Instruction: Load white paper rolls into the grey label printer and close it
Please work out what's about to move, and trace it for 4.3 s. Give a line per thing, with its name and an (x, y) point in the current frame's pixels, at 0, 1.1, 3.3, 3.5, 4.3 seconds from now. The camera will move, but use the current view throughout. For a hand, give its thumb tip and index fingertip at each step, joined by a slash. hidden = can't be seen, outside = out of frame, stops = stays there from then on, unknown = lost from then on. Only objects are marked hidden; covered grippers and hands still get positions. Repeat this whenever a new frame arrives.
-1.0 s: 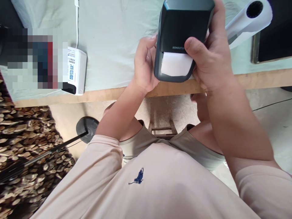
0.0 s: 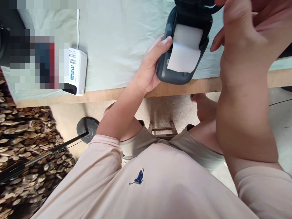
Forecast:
grey label printer: (184, 44) (174, 40) (175, 37) (176, 38) (174, 36)
white paper roll with narrow core: (187, 41) (232, 18) (207, 38) stops
left hand: (172, 38)/(179, 43) (158, 33)/(173, 41) (160, 32)/(174, 35) (164, 32)/(175, 35) (161, 33)/(171, 35)
right hand: outside (233, 13)/outside unknown

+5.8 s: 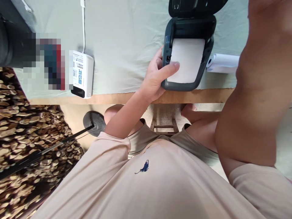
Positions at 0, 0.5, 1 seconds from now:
white paper roll with wide core: (187, 55) (189, 57) (184, 72)
left hand: (181, 61)/(181, 50) (169, 68)/(176, 47) (173, 70)/(181, 47)

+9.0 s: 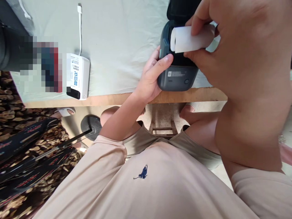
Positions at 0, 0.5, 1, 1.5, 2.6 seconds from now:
grey label printer: (180, 58) (179, 57) (180, 57) (174, 53) (179, 49)
white paper roll with narrow core: (192, 38) (195, 34) (182, 48) (171, 55) (179, 57)
left hand: (171, 55)/(177, 45) (171, 56)/(174, 47) (171, 54)/(173, 48) (162, 46)/(174, 51) (176, 69)/(175, 53)
right hand: (202, 38)/(200, 26) (204, 37)/(202, 27) (193, 45)/(192, 41) (186, 65)/(180, 71) unknown

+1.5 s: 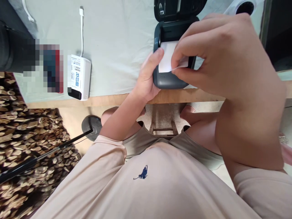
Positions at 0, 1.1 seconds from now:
grey label printer: (173, 54) (178, 49)
white paper roll with narrow core: (171, 55) (178, 57)
left hand: (162, 46)/(173, 51) (176, 69)/(174, 53)

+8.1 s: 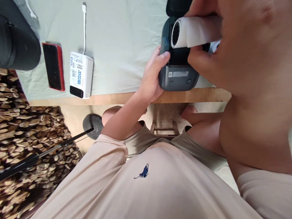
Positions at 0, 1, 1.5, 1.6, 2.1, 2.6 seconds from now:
grey label printer: (180, 56) (178, 53) (187, 55) (188, 55) (182, 51) (181, 52)
white paper roll with wide core: (195, 32) (177, 49) (187, 58) (188, 58) (183, 70) (175, 79)
left hand: (168, 50)/(176, 46) (161, 44)/(175, 51) (179, 65)/(179, 53) (181, 66)/(180, 54) (175, 65)/(176, 49) (168, 54)/(180, 53)
right hand: (204, 44)/(192, 9) (189, 56)/(177, 58) unknown

